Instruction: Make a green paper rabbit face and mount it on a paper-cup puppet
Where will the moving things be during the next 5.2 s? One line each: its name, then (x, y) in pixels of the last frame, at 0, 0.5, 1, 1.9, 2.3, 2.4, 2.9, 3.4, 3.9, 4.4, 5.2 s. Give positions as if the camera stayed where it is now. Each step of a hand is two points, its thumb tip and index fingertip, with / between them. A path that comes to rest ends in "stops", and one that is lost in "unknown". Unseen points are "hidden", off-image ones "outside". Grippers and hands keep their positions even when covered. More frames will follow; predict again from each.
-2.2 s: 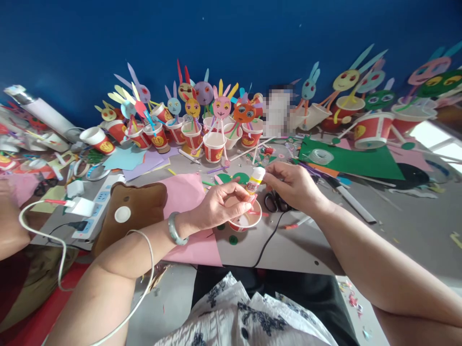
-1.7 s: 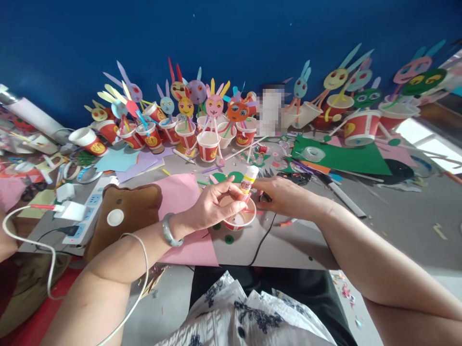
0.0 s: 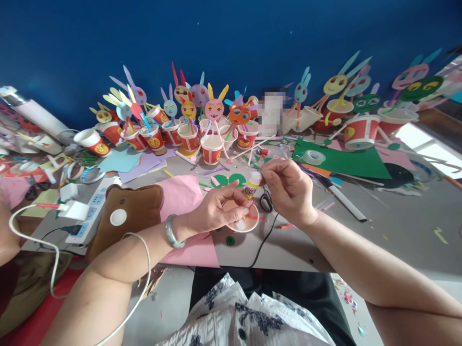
yellow glue stick: (251, 186) (251, 186) (255, 178) (265, 207) (255, 208) (255, 208) (270, 190) (258, 212) (314, 156) (380, 157) (360, 192)
red paper cup with cut strips: (243, 218) (242, 217) (240, 214) (236, 214) (234, 215) (234, 215) (241, 217) (236, 214) (239, 211) (236, 210) (235, 209)
left hand: (249, 210)/(245, 209) (248, 209)/(244, 207) (246, 200)/(242, 200) (247, 194)/(240, 196) (245, 193)/(240, 194) (245, 194)/(241, 194) (248, 201)/(244, 202) (246, 196)/(243, 197) (248, 198)/(242, 198) (242, 194)/(238, 193) (240, 192)/(237, 190)
right hand: (266, 170)/(264, 177) (273, 167)/(268, 177) (250, 185)/(242, 180) (253, 204)/(255, 201) (247, 202)/(252, 205) (247, 202)/(252, 206) (258, 189)/(264, 191) (249, 205)/(251, 210) (298, 155)/(307, 149) (364, 162)/(375, 157) (352, 194)/(368, 194)

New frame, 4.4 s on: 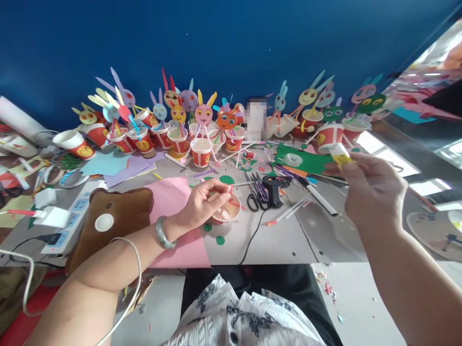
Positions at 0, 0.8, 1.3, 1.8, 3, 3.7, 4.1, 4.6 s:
yellow glue stick: (342, 159) (331, 189) (332, 197) stops
black hot glue gun: (272, 188) (272, 188) (273, 189) (271, 186) (272, 186) (304, 171) (335, 175) (288, 184)
right hand: (330, 163)/(339, 159) (324, 192)/(336, 191) (274, 191)/(283, 194) (266, 190)/(276, 184) (269, 187)/(280, 192) (309, 167)/(310, 173) (320, 177)/(316, 186) (280, 191)/(281, 191)

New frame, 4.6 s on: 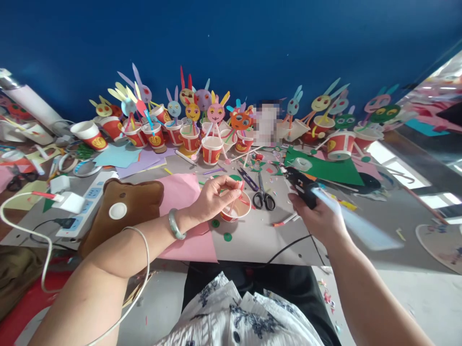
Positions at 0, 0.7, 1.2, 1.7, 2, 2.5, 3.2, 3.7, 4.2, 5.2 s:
black hot glue gun: (302, 185) (271, 194) (290, 179) (276, 209) (273, 212) (271, 212) (269, 212) (270, 215) (271, 213) (280, 189)
right hand: (292, 192)/(291, 193) (275, 204)/(270, 191) (272, 189)/(272, 188) (264, 215)/(266, 219) (262, 218)/(263, 218) (260, 218)/(263, 217) (261, 218)/(264, 218) (260, 219)/(263, 219) (261, 218)/(263, 217) (286, 198)/(289, 184)

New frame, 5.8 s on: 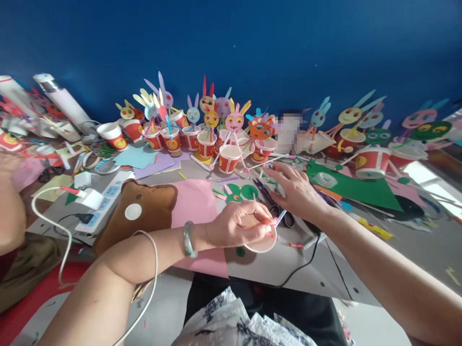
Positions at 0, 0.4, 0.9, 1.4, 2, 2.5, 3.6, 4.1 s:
green paper rabbit face with pink ears: (234, 193) (234, 193) (231, 197) (242, 185) (263, 183) (257, 186) stops
red paper cup with cut strips: (260, 236) (260, 242) (260, 242) (256, 235) (248, 221) stops
left hand: (270, 229)/(268, 226) (276, 251)/(274, 246) (278, 251)/(275, 249) (269, 226)/(266, 222) (262, 203)/(254, 201) (262, 202)/(254, 200) (262, 200)/(255, 200) (260, 197)/(254, 199)
right hand: (271, 187)/(261, 172) (248, 188)/(242, 185) (234, 204)/(234, 196) (245, 180)/(250, 176) (273, 181)/(285, 184) (266, 184)/(276, 188) (261, 187)/(274, 192) (261, 187)/(275, 191)

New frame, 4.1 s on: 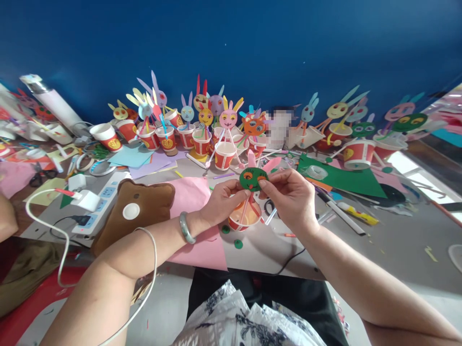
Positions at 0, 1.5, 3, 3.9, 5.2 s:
right hand: (256, 180)/(269, 184) (250, 187)/(248, 186) (249, 185)/(247, 183) stops

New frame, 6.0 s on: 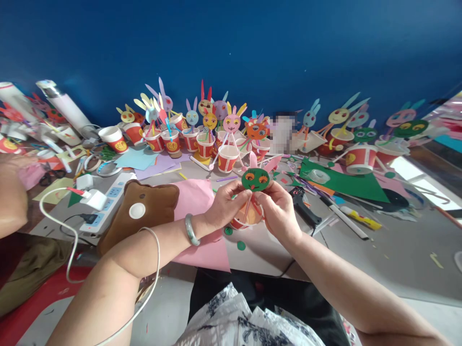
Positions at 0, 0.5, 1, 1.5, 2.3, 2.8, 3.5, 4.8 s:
right hand: (253, 190)/(253, 188) (253, 190)/(255, 188) (253, 192)/(256, 188) (253, 191)/(257, 190) (257, 191)/(267, 196) (257, 191)/(266, 199) (254, 191)/(259, 191) (254, 190)/(256, 190)

